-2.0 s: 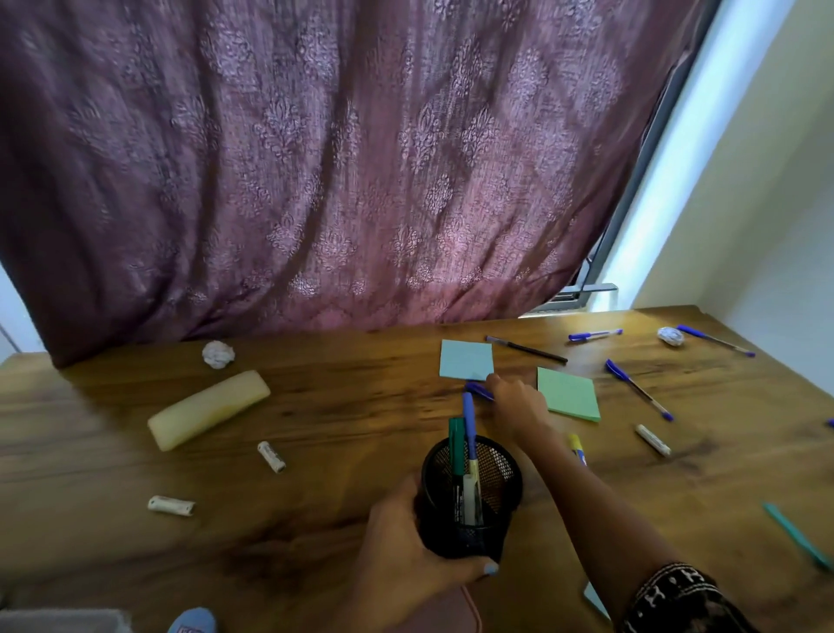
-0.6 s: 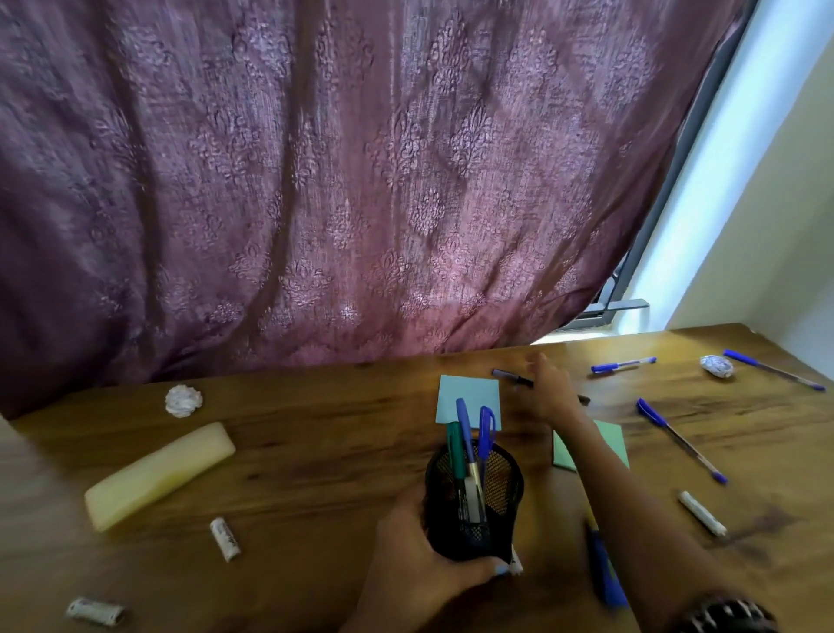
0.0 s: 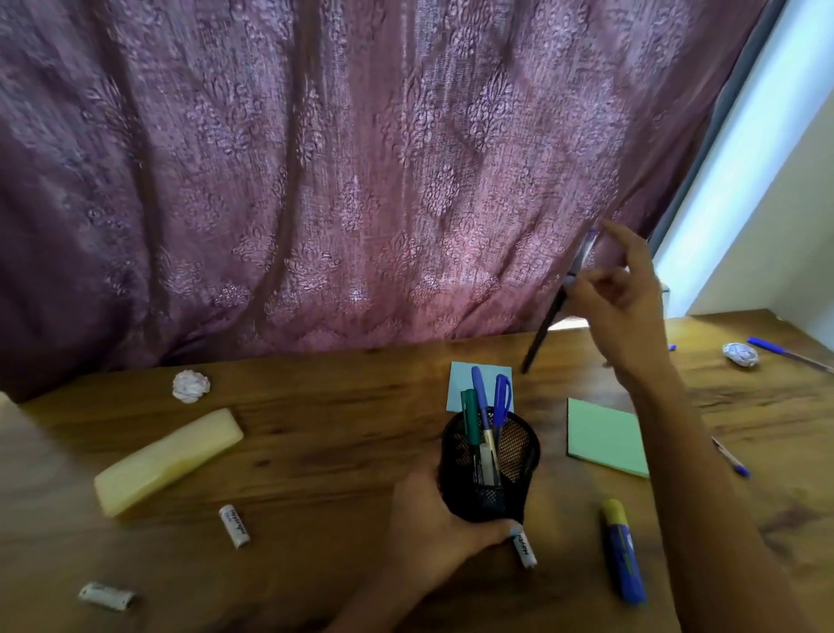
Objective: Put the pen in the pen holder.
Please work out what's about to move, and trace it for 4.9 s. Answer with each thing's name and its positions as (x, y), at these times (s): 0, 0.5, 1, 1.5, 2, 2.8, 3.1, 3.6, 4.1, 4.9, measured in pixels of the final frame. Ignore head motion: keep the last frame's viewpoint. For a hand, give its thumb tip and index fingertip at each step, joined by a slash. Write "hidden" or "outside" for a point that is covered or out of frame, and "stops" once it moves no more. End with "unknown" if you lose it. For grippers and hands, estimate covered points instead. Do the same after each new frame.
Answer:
black mesh pen holder: (489, 470) (508, 500) (584, 512) (623, 519) (664, 548) outside outside outside outside outside
blue capped pen: (499, 418) (548, 434) (606, 453) (647, 461) (691, 487) outside (830, 603) outside outside outside
black pen: (559, 300) (488, 422) (558, 438) (598, 440) (638, 466) (767, 558) (758, 572) outside outside outside
blue capped pen: (723, 452) (723, 452) (711, 436) (702, 424) (828, 481) outside outside outside outside outside
left hand: (523, 536)/(482, 457) (558, 572)/(506, 471) (612, 593)/(576, 498) (654, 604)/(614, 507) outside/(647, 512) outside/(788, 631) outside outside outside outside
right hand: (568, 279)/(597, 225) (495, 431)/(479, 380) (675, 400)/(682, 372) (721, 430)/(718, 403) (777, 489)/outside outside outside outside outside outside

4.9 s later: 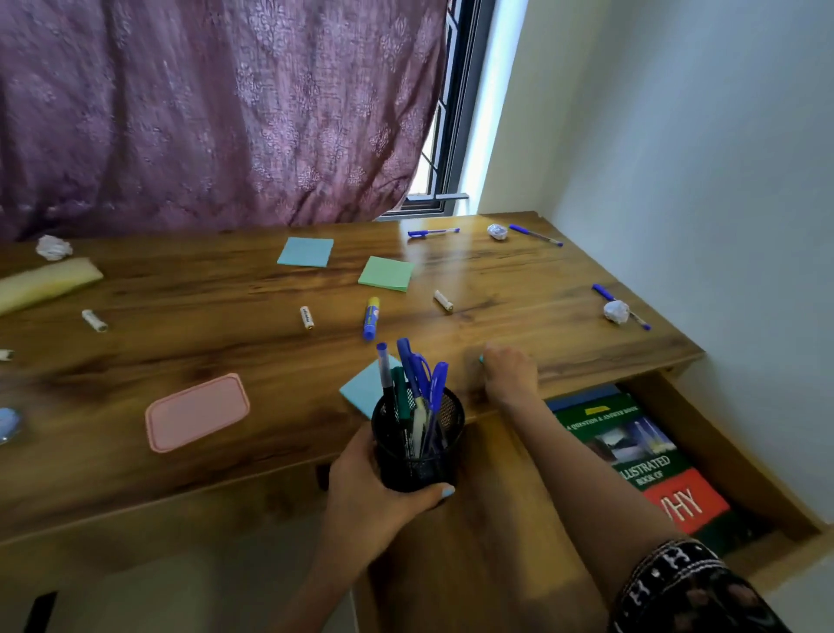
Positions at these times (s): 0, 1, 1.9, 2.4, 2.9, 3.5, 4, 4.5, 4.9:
black mesh pen holder: (417, 440) (499, 382) (564, 314) (563, 310) (547, 307) (508, 295) (473, 276) (484, 272) (499, 263)
black pen: (387, 385) (488, 326) (540, 278) (540, 275) (522, 271) (478, 263) (445, 246) (456, 242) (469, 233)
blue capped pen: (434, 405) hidden (571, 295) (570, 293) hidden hidden hidden hidden hidden
teal pen: (482, 360) (511, 369) hidden hidden hidden hidden hidden hidden hidden
blue capped pen: (619, 304) (619, 304) (619, 308) (640, 206) (566, 267) (510, 268) (476, 250) (487, 246) hidden
blue capped pen with white barrel: (433, 232) (433, 232) (433, 232) (433, 232) (433, 232) (433, 232) (427, 233) (498, 176) (506, 224)
left hand: (458, 500)/(418, 425) (542, 419)/(497, 362) (588, 346)/(550, 303) (590, 339)/(549, 302) (575, 330)/(536, 291) (543, 315)/(498, 283) (498, 298)/(468, 266) (510, 293)/(480, 261) (526, 284)/(496, 254)
right hand: (495, 364)/(491, 351) (521, 356)/(513, 351) (594, 296)/(598, 286) (633, 189)/(637, 170) (554, 260)/(556, 246) (480, 239)/(475, 225) (436, 234)/(427, 221) (500, 167)/(508, 130) (504, 224)/(502, 196)

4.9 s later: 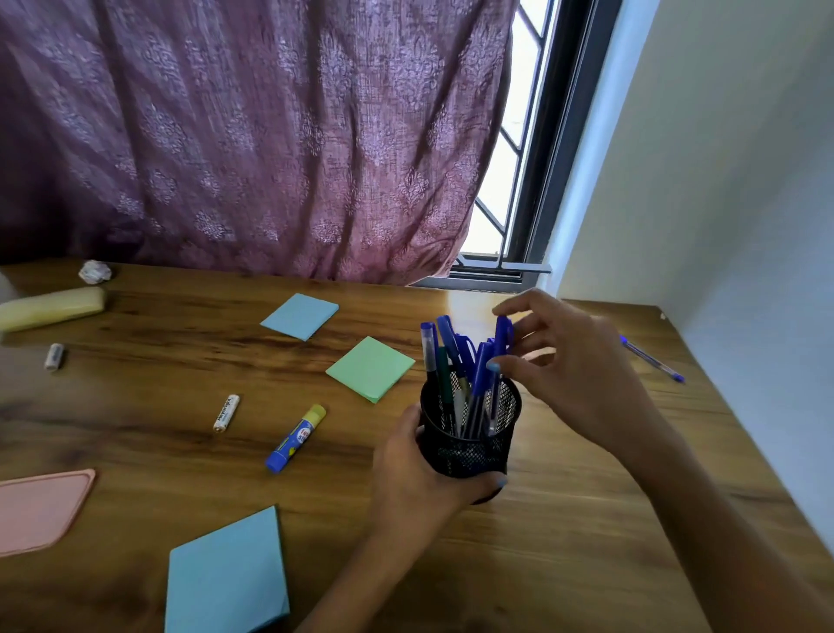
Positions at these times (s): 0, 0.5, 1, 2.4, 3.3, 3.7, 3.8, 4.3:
black mesh pen holder: (469, 431) (500, 435) (525, 443) (573, 599) outside outside outside outside
blue capped pen with white barrel: (498, 365) (519, 386) hidden hidden hidden hidden hidden hidden
blue capped pen: (649, 359) (649, 359) (624, 343) (608, 566) hidden hidden hidden hidden
left hand: (513, 484)/(464, 414) (548, 496)/(490, 407) (567, 499)/(511, 412) outside/(552, 522) outside/(613, 604) outside outside/(713, 621) outside
right hand: (491, 366)/(493, 316) (539, 324)/(530, 314) (625, 355)/(635, 336) (578, 549)/(588, 442) outside/(688, 615) outside outside outside

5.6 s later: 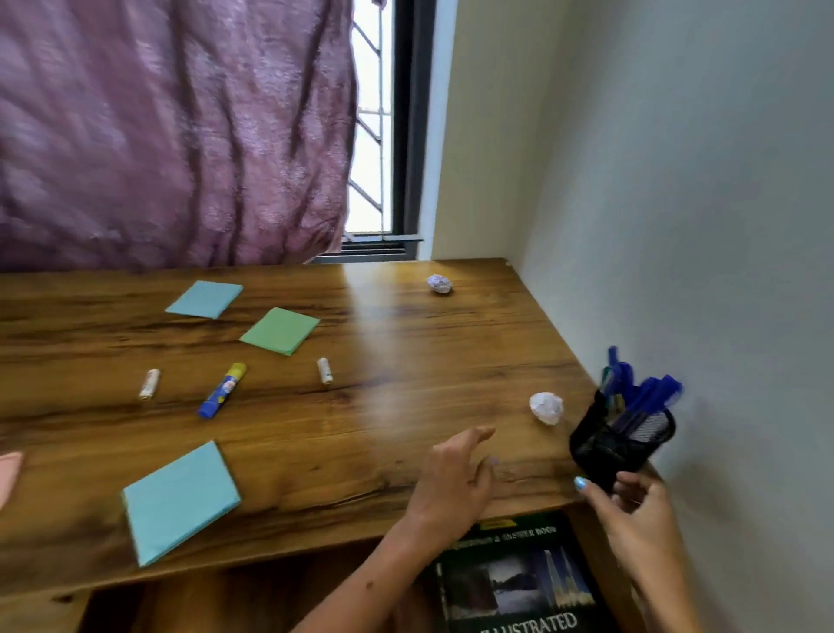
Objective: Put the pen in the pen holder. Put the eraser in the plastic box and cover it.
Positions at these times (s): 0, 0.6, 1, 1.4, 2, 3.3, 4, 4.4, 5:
left hand: (495, 452)/(496, 414) outside unknown
right hand: (576, 477)/(611, 473) (212, 500)/(250, 461) outside outside outside outside outside outside outside

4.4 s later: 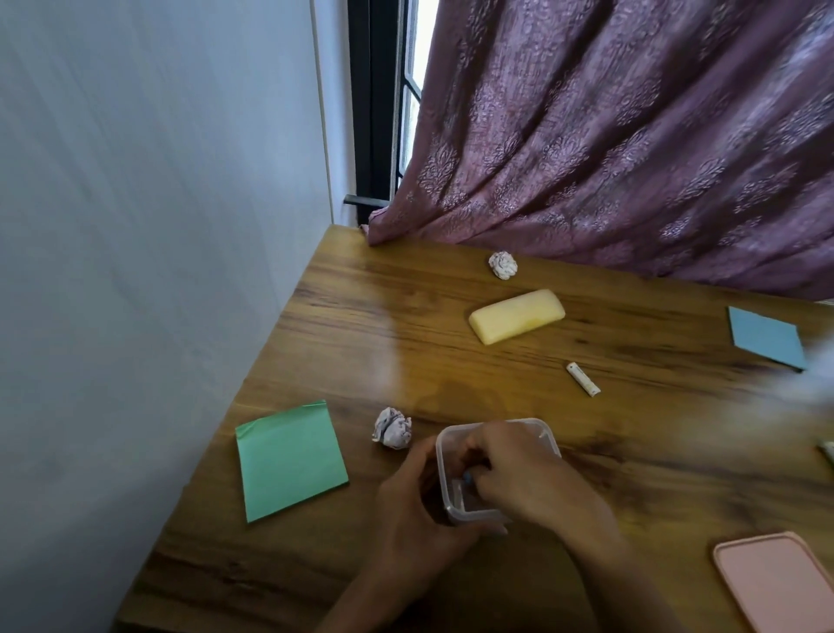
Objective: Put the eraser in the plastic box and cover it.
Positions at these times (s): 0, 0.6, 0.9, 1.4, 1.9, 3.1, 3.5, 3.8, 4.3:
clear plastic box: (495, 470) (511, 431) (510, 427) (512, 425) (547, 434) outside outside outside outside
small white cylindrical eraser: hidden (471, 449) (470, 447) (473, 446) (511, 448) (772, 505) outside outside outside
small white cylindrical eraser: (582, 378) (578, 366) (579, 350) (486, 452) (526, 449) (791, 508) outside outside outside
small white cylindrical eraser: (827, 452) (827, 452) (827, 452) (827, 452) (827, 452) outside outside outside outside
left hand: (500, 531)/(469, 439) (517, 487)/(472, 396) (519, 489)/(477, 401) (520, 487)/(485, 403) (562, 500)/(528, 408) outside/(786, 461) outside outside outside
right hand: (471, 467)/(444, 471) (578, 366)/(580, 361) (556, 341)/(546, 328) (484, 433)/(476, 412) (555, 416)/(538, 403) outside outside outside outside

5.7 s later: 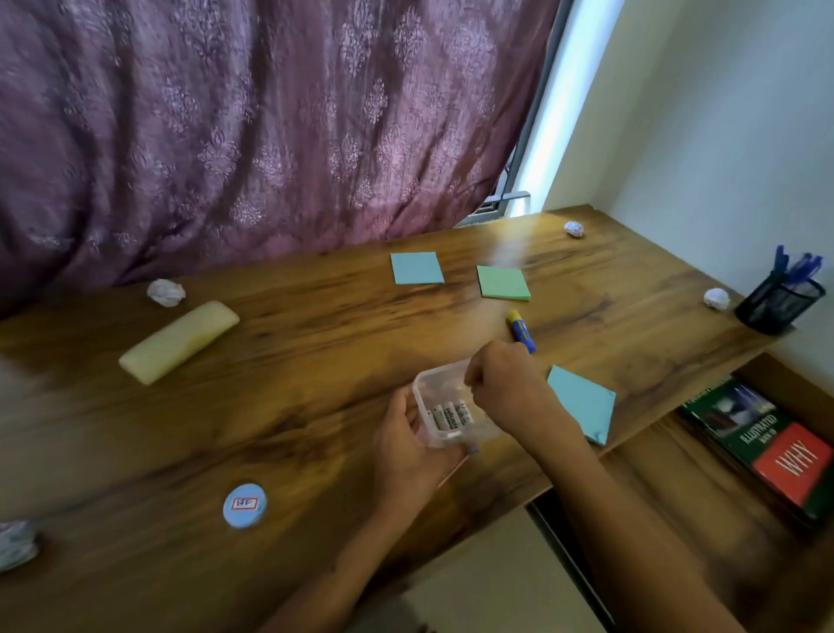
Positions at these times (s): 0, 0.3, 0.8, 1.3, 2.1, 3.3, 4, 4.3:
clear plastic box: (456, 405) (483, 403) (555, 351) (510, 334) (470, 338) stops
small white cylindrical eraser: hidden (451, 421) (521, 364) (485, 346) hidden hidden hidden hidden
small white cylindrical eraser: (440, 418) (461, 418) (531, 362) (494, 344) hidden hidden hidden hidden
small white cylindrical eraser: (452, 415) (475, 416) (547, 358) (511, 336) hidden hidden hidden hidden
small white cylindrical eraser: (464, 412) (487, 413) (560, 358) (533, 331) (489, 328) hidden hidden hidden
small round blue tin: (244, 505) (244, 505) (244, 505) (244, 505) (244, 505) (459, 302) hidden hidden
pink plastic lid: (453, 470) (453, 470) (453, 470) (453, 470) (453, 470) (453, 470) (440, 444) (458, 413)
left hand: (483, 451)/(434, 388) (501, 451)/(456, 384) (573, 389)/(519, 334) (526, 366)/(483, 320) (412, 377)/(381, 324) (379, 418)/(370, 394) (464, 461)/(435, 390) (484, 418)/(452, 386)
right hand: (486, 380)/(471, 374) (531, 378)/(524, 370) (603, 319)/(604, 320) (544, 319)/(542, 310) (486, 291)/(488, 282) (450, 313)/(447, 299) (467, 341)/(477, 321) (486, 379)/(462, 345)

